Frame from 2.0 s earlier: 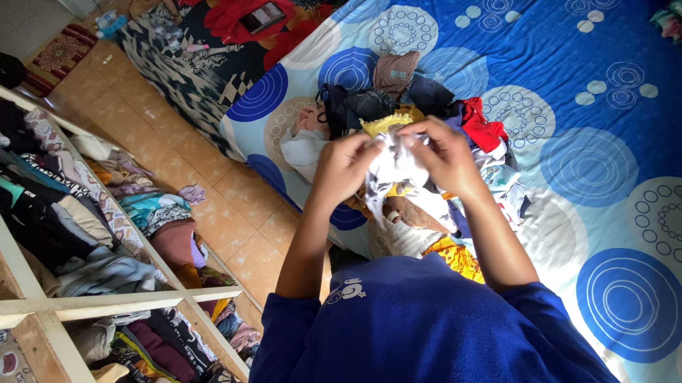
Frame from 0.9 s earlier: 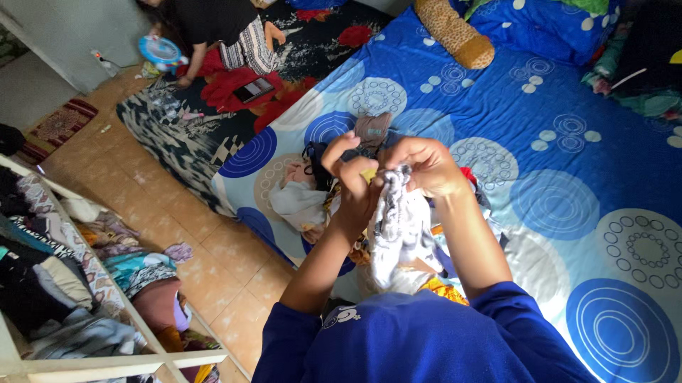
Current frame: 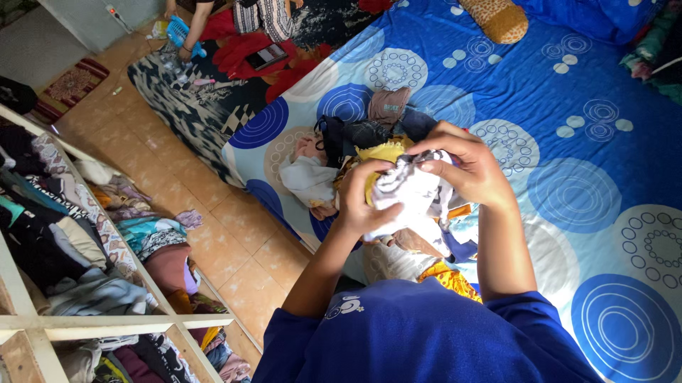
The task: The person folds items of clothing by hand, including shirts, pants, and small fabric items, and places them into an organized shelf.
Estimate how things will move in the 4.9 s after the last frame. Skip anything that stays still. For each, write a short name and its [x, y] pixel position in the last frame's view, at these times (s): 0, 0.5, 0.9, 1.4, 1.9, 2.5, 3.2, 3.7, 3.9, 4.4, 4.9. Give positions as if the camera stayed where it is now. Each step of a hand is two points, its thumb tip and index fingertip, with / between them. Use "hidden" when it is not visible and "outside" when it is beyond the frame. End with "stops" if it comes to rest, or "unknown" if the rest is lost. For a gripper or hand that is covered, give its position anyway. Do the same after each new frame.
white patterned shorts: [410, 197] [413, 202] [430, 225] [471, 112] [414, 153] [394, 166] [403, 171] [400, 172] [401, 173] [404, 176] [405, 210]
left hand: [396, 190]/[384, 168] [402, 188]/[409, 170] [421, 229]/[434, 212] [441, 120]/[451, 116] [375, 194]/[381, 189] [352, 195]/[356, 191] [400, 158]/[400, 147] [373, 171]/[375, 159] [383, 165]/[370, 157] [398, 165]/[381, 171] [395, 198]/[393, 200]
right hand: [420, 168]/[414, 153] [426, 177]/[422, 170] [444, 234]/[441, 223] [476, 134]/[474, 107] [400, 208]/[397, 195] [374, 218]/[373, 205] [416, 174]/[414, 172] [425, 187]/[431, 182] [426, 196]/[428, 199] [413, 190]/[417, 202] [418, 214]/[407, 213]

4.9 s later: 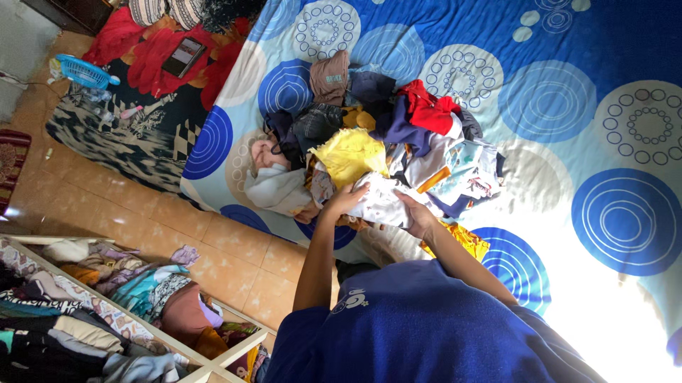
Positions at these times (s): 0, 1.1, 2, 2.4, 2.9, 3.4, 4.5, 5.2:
white patterned shorts: [382, 202] [474, 245] [462, 245] [460, 245] stops
yellow shorts: [351, 156] [351, 156] [351, 156] [351, 156] [351, 156] [351, 156] [378, 193] [392, 206]
left hand: [369, 185]/[368, 184] [458, 225]/[451, 221] [452, 229]/[450, 226] [445, 230]/[438, 227] [435, 231]/[427, 222] [385, 217]/[380, 213] [341, 153]/[339, 145] [350, 157]/[344, 155]
right hand: [397, 195]/[387, 195] [502, 247]/[491, 248] [481, 246]/[475, 253] [481, 245]/[482, 254] [500, 250]/[520, 249] [387, 206]/[398, 184] [421, 141]/[413, 125] [440, 133]/[445, 126]

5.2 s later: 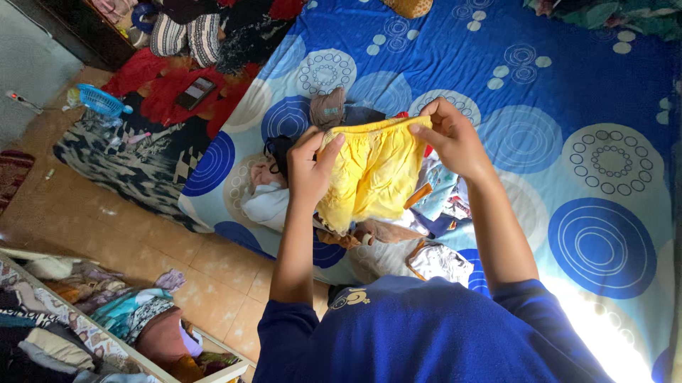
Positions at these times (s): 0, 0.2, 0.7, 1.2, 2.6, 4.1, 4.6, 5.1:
yellow shorts: [373, 172] [390, 151] [439, 233] [410, 179] [341, 163] [348, 187] [345, 186] [349, 192]
left hand: [341, 136]/[336, 137] [349, 136]/[348, 126] [434, 187]/[421, 158] [397, 124]/[344, 98] [341, 200]/[343, 193] [339, 172]/[332, 164] [326, 182]/[310, 188] [339, 198]/[329, 198]
right hand: [415, 125]/[419, 121] [435, 121]/[432, 110] [511, 151]/[484, 131] [429, 111]/[409, 116] [351, 199]/[348, 191] [355, 166]/[360, 168] [357, 174]/[374, 161] [366, 187]/[379, 180]

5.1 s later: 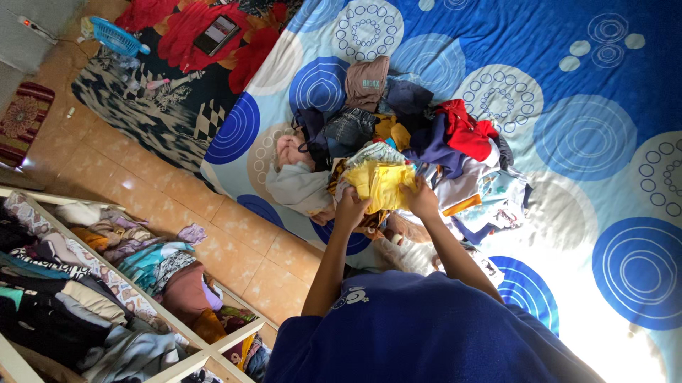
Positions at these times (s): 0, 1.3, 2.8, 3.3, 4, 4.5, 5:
yellow shorts: [380, 185] [485, 276] [465, 268] stops
pale green printed shorts with red waistband: [375, 153] [375, 153] [375, 153] [375, 153] [376, 167] [399, 164] [430, 189]
left hand: [371, 198]/[360, 193] [472, 267]/[466, 261] [445, 262]/[442, 253] [404, 193]/[377, 168] [366, 162]/[353, 159] [389, 170]/[388, 156] [396, 203]/[405, 195]
right hand: [401, 186]/[416, 178] [498, 283]/[496, 278] [503, 299]/[531, 299] [508, 255]/[530, 247] [493, 238]/[506, 231] [473, 227]/[471, 217] [456, 209]/[451, 197]

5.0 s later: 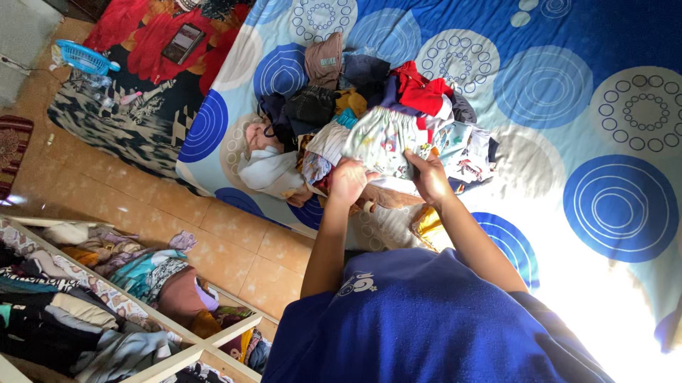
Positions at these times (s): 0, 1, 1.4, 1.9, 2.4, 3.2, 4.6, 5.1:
pale green printed shorts with red waistband: [388, 141] [425, 132] [352, 113] [334, 149] [337, 152] [329, 156] stops
white striped shorts with blue waistband: [331, 139] [341, 140] [336, 154] [362, 138] stops
folded lavender printed garment: [315, 167] hidden hidden hidden [318, 177] [302, 192] outside outside
left hand: [358, 160]/[367, 151] [329, 141]/[306, 143] [317, 152]/[315, 157] [310, 165]/[313, 166] [327, 186]/[307, 167] [277, 201]/[284, 191] outside outside
right hand: [409, 153]/[405, 143] [440, 132]/[440, 127] [373, 117]/[370, 114] [347, 148]/[350, 140] [351, 171]/[366, 156] [327, 184]/[340, 157] outside outside

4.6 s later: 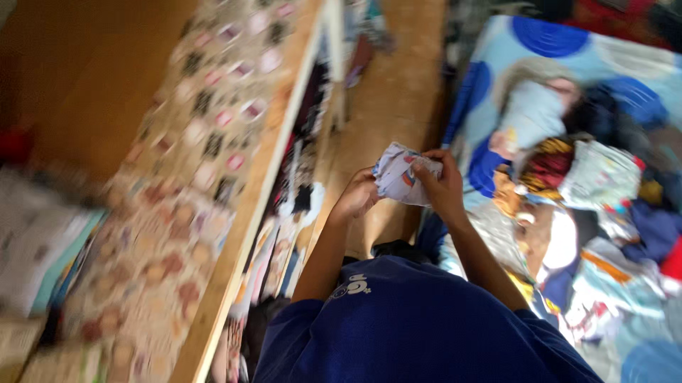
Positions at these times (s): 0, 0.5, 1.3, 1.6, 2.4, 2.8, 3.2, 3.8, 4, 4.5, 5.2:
pale green printed shorts with red waistband: [600, 176] [600, 176] [600, 176] [600, 176] [600, 176] [600, 176] [600, 176] [602, 182] [606, 180] [604, 189] [627, 185]
white striped shorts with blue waistband: [599, 205] [599, 205] [599, 205] [599, 205] [599, 205] [599, 205] [599, 205] [597, 210] [596, 212] [595, 218] [612, 195]
folded lavender printed garment: [405, 176] [237, 300] outside outside outside hidden hidden hidden hidden hidden hidden
bunch of red, navy and white clothes: [655, 234] [655, 234] [655, 234] [655, 234] [655, 234] [655, 234] [655, 234] [655, 234] [655, 234] [655, 234] outside
left hand: [382, 182]/[393, 172] [231, 276]/[236, 253] outside outside [195, 208]/[178, 180] [462, 150]/[465, 132] [532, 167]/[514, 165] [610, 167]/[613, 165] [614, 163]/[615, 161] [598, 165]/[601, 174] [633, 207]/[643, 170]
right hand: [418, 165]/[426, 156] [264, 243]/[257, 228] outside [50, 381]/outside [365, 157]/[357, 150] [569, 226]/[567, 218] [590, 271]/[587, 268] [568, 220]/[558, 214] [564, 204]/[556, 199] [643, 236]/[618, 207] outside

